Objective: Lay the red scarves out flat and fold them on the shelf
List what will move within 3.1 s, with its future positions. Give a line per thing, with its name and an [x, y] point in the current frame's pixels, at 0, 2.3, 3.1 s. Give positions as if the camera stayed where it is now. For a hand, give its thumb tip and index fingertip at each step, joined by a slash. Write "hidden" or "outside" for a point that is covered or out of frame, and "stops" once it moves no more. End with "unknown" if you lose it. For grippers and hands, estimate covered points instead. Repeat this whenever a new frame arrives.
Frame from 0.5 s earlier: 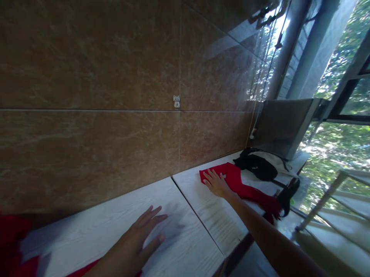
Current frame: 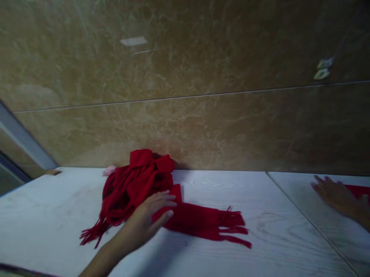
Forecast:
red fringed scarf: [142, 185] [142, 185] [133, 191]
left hand: [170, 211]/[175, 205] [97, 201]/[104, 197] [90, 200]/[113, 198]

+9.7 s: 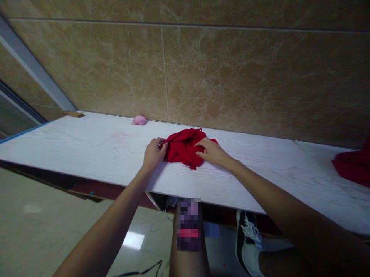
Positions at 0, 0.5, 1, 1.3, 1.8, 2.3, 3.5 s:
red fringed scarf: [186, 147] [186, 147] [186, 147] [185, 146] [185, 146] [213, 142] [248, 168]
left hand: [165, 143]/[166, 142] [165, 144]/[166, 142] [165, 143]/[165, 140] [165, 143]/[165, 141] [165, 143]/[165, 143] [168, 124]/[170, 128] [245, 126]/[251, 117]
right hand: [196, 153]/[193, 148] [196, 155]/[197, 152] [194, 154]/[195, 152] [194, 155]/[194, 152] [194, 151]/[200, 150] [251, 120]/[256, 128] [277, 135]/[267, 131]

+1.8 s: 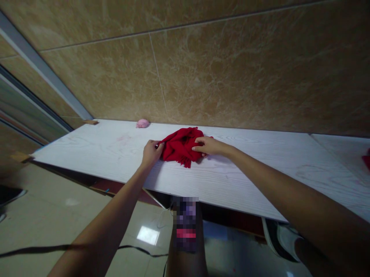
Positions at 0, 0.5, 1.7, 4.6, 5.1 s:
red fringed scarf: [182, 145] [207, 140] [241, 166] [203, 150] [211, 154]
left hand: [162, 143]/[164, 144] [161, 125]/[164, 129] [231, 122]/[238, 112] [136, 123]/[134, 131] unknown
right hand: [190, 150]/[195, 149] [245, 115]/[252, 123] [274, 129]/[263, 125] unknown

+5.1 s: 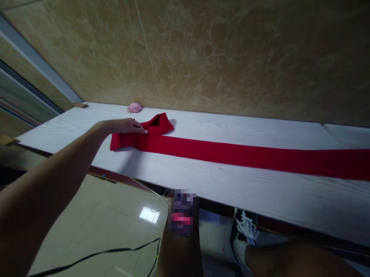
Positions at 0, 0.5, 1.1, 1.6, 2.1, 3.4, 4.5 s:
red fringed scarf: [204, 143] [213, 148] [192, 143] [197, 142] [195, 142] [199, 144] [211, 150]

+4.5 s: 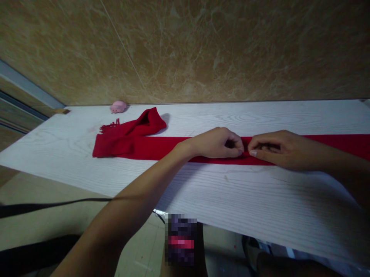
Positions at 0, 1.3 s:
red fringed scarf: [211, 152] [227, 152]
left hand: [239, 154]/[240, 158] [235, 149]/[248, 142]
right hand: [244, 156]/[247, 158] [245, 139]/[251, 145]

